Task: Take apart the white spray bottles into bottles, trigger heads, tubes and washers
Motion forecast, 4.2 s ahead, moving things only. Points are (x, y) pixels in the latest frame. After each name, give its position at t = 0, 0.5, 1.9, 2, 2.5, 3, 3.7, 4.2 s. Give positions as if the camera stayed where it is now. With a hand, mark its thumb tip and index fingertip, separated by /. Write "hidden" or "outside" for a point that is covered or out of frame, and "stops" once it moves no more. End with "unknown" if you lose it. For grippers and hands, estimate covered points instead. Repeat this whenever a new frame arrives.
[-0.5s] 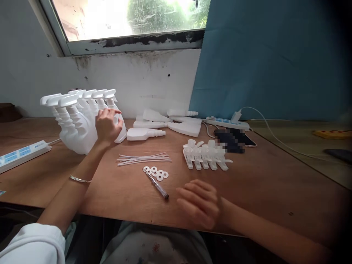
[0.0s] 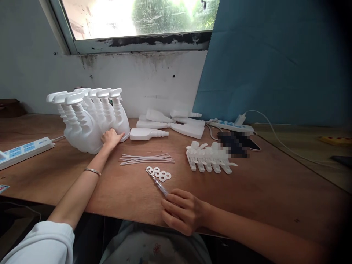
white plastic bottle: (121, 122) (115, 124) (148, 148) (149, 148) (147, 140) (142, 143) (141, 142) (140, 144)
white trigger head: (115, 93) (109, 94) (208, 143) (208, 144) (210, 147) (181, 173) (183, 171) (181, 174)
left hand: (125, 134)/(114, 134) (122, 137)/(114, 137) (137, 147)/(135, 135) (139, 152)/(136, 136) (127, 138)/(132, 135) (126, 131)/(131, 128) (125, 137)/(129, 128) (124, 133)/(131, 130)
right hand: (167, 215)/(165, 216) (166, 205)/(162, 207) (199, 145)/(202, 143) (199, 145)/(201, 144) (193, 151)/(200, 144) (173, 173)/(174, 165) (176, 165)/(176, 160) (170, 174)/(171, 168)

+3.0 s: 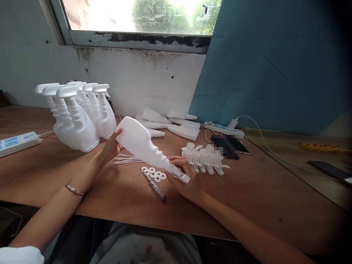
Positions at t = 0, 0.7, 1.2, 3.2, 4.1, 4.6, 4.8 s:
white plastic bottle: (140, 142) (139, 141) (137, 143) hidden (186, 124) stops
white trigger head: (179, 174) (180, 172) (179, 175) (246, 201) (181, 167) stops
thin white dip tube: hidden hidden hidden (126, 156) (135, 145) (131, 147) (129, 147)
right hand: (169, 173)/(171, 166) (172, 165)/(172, 161) (166, 175)/(167, 168) (175, 207)/(170, 199) (167, 170)/(170, 166) (163, 174)/(168, 167) (163, 173)/(168, 168)

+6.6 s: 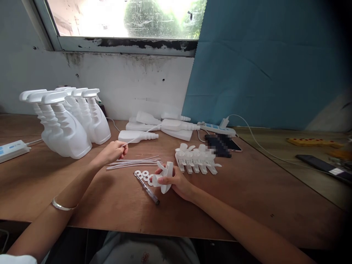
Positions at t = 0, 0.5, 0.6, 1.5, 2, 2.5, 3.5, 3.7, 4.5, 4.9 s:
white trigger head: (164, 177) (163, 176) (163, 175) (156, 169) (140, 154) (140, 156) (145, 164) stops
thin white dip tube: (137, 136) (132, 156) (134, 156) hidden hidden hidden hidden hidden hidden hidden
clear-handled screwdriver: (149, 191) (149, 191) (149, 191) (149, 191) (146, 187) (154, 173) (157, 171) (158, 170) (163, 165) (163, 164)
left hand: (122, 153)/(124, 155) (111, 165)/(116, 160) (119, 164)/(121, 159) (156, 177)/(164, 163) (147, 158)/(145, 154) (146, 160)/(145, 157) (147, 168)/(150, 164) (147, 169)/(150, 164) (150, 171)/(146, 167) (150, 171)/(147, 166)
right hand: (158, 181)/(158, 174) (157, 184)/(158, 174) (157, 185)/(157, 175) (157, 175)/(160, 168) (150, 195)/(155, 190) (165, 181)/(158, 175) (163, 182)/(158, 184) (162, 178)/(161, 180) (169, 169)/(176, 170) (171, 165)/(180, 166)

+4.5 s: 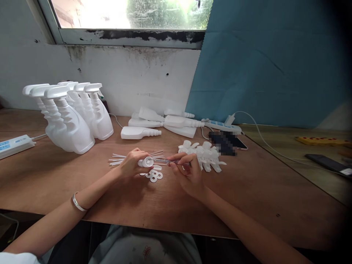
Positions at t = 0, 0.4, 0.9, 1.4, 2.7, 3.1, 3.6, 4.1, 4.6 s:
white trigger head: (147, 162) (146, 162) (146, 164) (147, 166) (150, 154) (173, 157) (176, 158) stops
white ring washer: (149, 161) (148, 161) (148, 164) (149, 167) (154, 185) stops
clear-handled screwdriver: (167, 162) (167, 161) (167, 170) (168, 164) (164, 173) (158, 188) (159, 187) (160, 185) (173, 178)
left hand: (153, 167)/(149, 164) (153, 167)/(150, 162) (153, 169)/(150, 164) (153, 172)/(149, 169) (153, 156)/(156, 147) (174, 159)/(176, 150) (179, 158)/(179, 151) (183, 157)/(176, 146) (136, 134)/(133, 129)
right hand: (173, 167)/(180, 167) (175, 163)/(184, 164) (171, 177)/(178, 187) (173, 167)/(185, 170) (168, 172)/(177, 173) (163, 193)/(172, 200) (163, 191)/(173, 198) (164, 189)/(175, 194) (175, 176)/(181, 178)

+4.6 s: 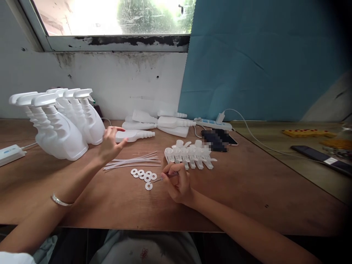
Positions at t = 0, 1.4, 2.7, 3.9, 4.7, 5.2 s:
clear-handled screwdriver: (163, 177) (140, 197) stops
white plastic bottle: (67, 138) (70, 126) (96, 164) (177, 132) (177, 138) (168, 136)
white trigger head: (45, 100) (66, 86) (163, 192) (172, 205) (171, 201) (170, 167)
thin white dip tube: hidden hidden (149, 169) (98, 164) (107, 158) (127, 136)
left hand: (127, 137)/(124, 132) (82, 132)/(62, 126) (98, 169)/(103, 157) (172, 136)/(172, 127) (174, 141)/(175, 129) (156, 163)/(153, 169)
right hand: (165, 175)/(171, 177) (148, 187)/(147, 180) (160, 183)/(159, 189) (165, 202)/(161, 203) (162, 194)/(160, 197) (160, 170)/(164, 159)

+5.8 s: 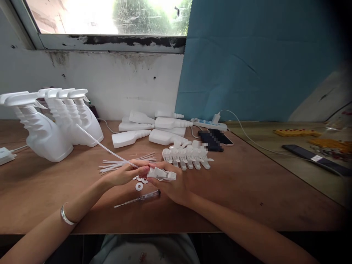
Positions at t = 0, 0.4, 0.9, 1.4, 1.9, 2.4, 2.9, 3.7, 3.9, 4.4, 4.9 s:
clear-handled screwdriver: (140, 199) (140, 199) (140, 199) (140, 199) (140, 199) (140, 199) (140, 199) (152, 163) (152, 165) (151, 171) (153, 167)
white trigger head: (161, 174) (161, 173) (163, 169) (161, 171) (162, 168) (163, 166) (154, 167) (132, 153) (133, 153) (137, 162) (133, 166)
thin white dip tube: (107, 150) (108, 148) (108, 127) (132, 159) (139, 158) (139, 158) hidden hidden hidden hidden hidden
left hand: (150, 168)/(149, 178) (148, 170)/(141, 181) (117, 160)/(109, 169) (108, 169)/(107, 168) (124, 175)/(124, 168) (124, 166)/(123, 166) (155, 163)/(162, 159) (136, 156)/(134, 154) (135, 156)/(133, 155) (140, 165)/(134, 164) (135, 169)/(131, 169)
right hand: (150, 180)/(151, 168) (149, 183)/(153, 173) (151, 175)/(153, 164) (149, 178)/(151, 168) (150, 173)/(153, 164) (152, 172)/(153, 163) (150, 175)/(150, 165) (159, 169)/(156, 165) (158, 170)/(154, 165) (154, 176)/(153, 179) (157, 168)/(162, 172)

